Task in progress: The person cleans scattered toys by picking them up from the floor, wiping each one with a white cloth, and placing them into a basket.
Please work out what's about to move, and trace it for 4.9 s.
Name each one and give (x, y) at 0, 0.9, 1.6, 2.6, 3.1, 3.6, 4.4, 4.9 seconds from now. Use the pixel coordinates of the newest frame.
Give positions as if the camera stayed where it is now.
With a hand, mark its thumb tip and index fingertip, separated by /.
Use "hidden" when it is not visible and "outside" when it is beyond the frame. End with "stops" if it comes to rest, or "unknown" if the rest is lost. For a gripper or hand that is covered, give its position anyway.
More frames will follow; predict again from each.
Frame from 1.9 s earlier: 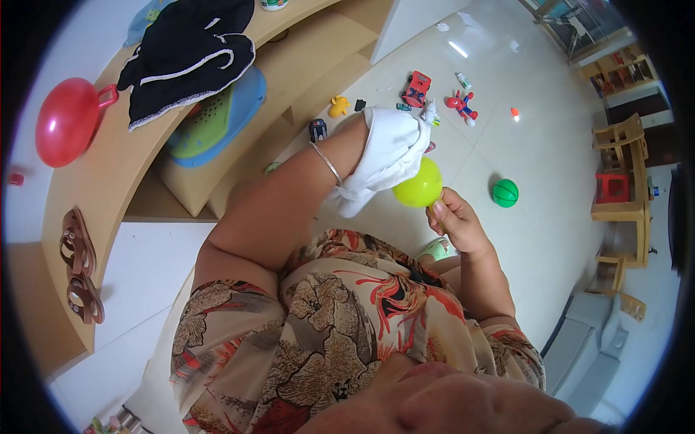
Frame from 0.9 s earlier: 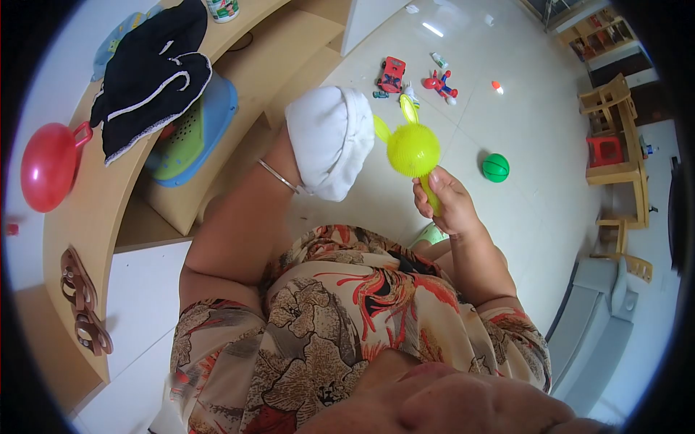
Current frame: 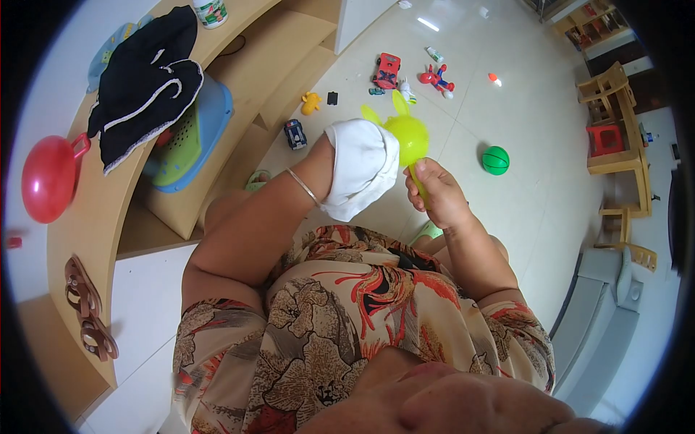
left hand: (387, 175)/(390, 163) (377, 177)/(376, 170) (375, 177)/(374, 170) (379, 177)/(381, 165) (383, 160)/(394, 156) (390, 153)/(398, 155) (396, 166)/(396, 170) (382, 174)/(385, 165)
right hand: (420, 162)/(407, 174) (415, 164)/(406, 178) (415, 162)/(405, 174) (410, 165)/(412, 164) (406, 171)/(410, 168) (407, 171)/(405, 177) (403, 174)/(404, 178) (412, 168)/(408, 174)

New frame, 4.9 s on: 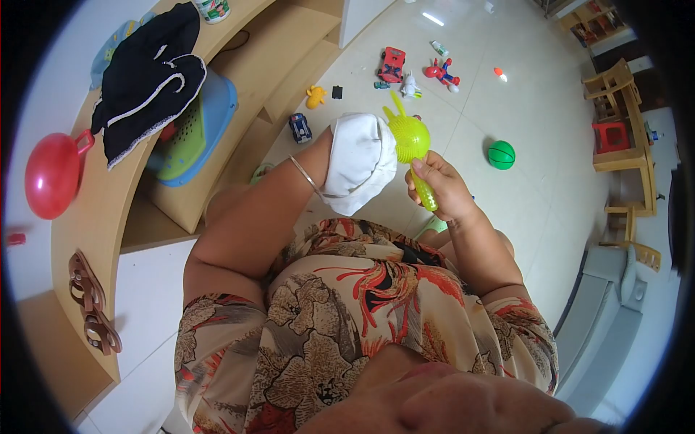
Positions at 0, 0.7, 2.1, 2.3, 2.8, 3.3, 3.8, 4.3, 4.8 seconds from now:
yellow-green bunny rattle: (409, 141) (409, 146) (413, 141) (413, 140) (404, 148) (413, 143) (413, 148) (414, 149) (399, 152)
white cloth: (361, 162) (359, 160) (356, 147) (354, 134) (369, 150) (368, 144) (388, 154) (391, 152) (369, 160)
left hand: (386, 167)/(390, 158) (388, 160)/(392, 156) (382, 132)/(378, 127) (373, 121)/(369, 123) (376, 124)/(368, 113) (380, 119)/(372, 106) (388, 140)/(383, 125) (389, 145)/(381, 134) (373, 132)/(369, 122)
right hand: (417, 161)/(412, 167) (413, 169)/(406, 169) (422, 160)/(410, 167) (423, 159)/(409, 166) (409, 169)/(401, 175) (406, 169)/(402, 160) (397, 173)/(399, 161) (401, 174)/(417, 146) (396, 177)/(410, 152)

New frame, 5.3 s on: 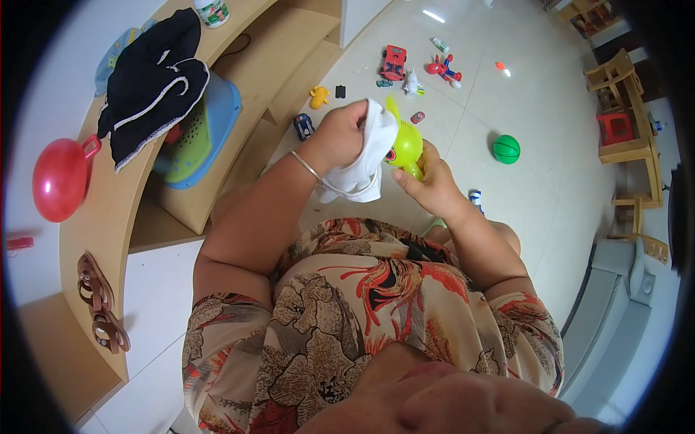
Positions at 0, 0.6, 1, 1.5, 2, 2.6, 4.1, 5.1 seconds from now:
yellow-green bunny rattle: (405, 146) (408, 154) (401, 162) (413, 159) (420, 156) (414, 160) (426, 128) (430, 123)
white cloth: (368, 155) (362, 148) (364, 159) (365, 160) (355, 145) (360, 171) (396, 198) (392, 194)
left hand: (387, 130)/(387, 116) (369, 109)/(372, 100) (372, 119)/(380, 111) (376, 120)/(384, 114) (353, 97)/(362, 99) (375, 121)/(383, 123) (410, 159)/(414, 156) (418, 169)/(415, 163)
right hand: (397, 174)/(409, 142) (408, 159)/(396, 147) (393, 179)/(395, 153) (426, 159)/(400, 152) (440, 153)/(405, 149) (420, 163)/(402, 147) (440, 124)/(412, 122) (431, 115)/(422, 109)

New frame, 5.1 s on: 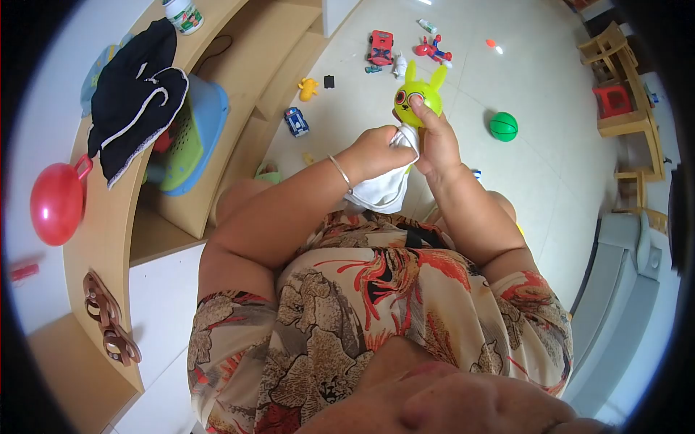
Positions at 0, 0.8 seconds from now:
yellow-green bunny rattle: (418, 105) (431, 98)
white cloth: (386, 182) (374, 153)
left hand: (410, 154)/(407, 148) (374, 99)/(382, 116)
right hand: (418, 97)/(409, 92) (455, 87)/(427, 81)

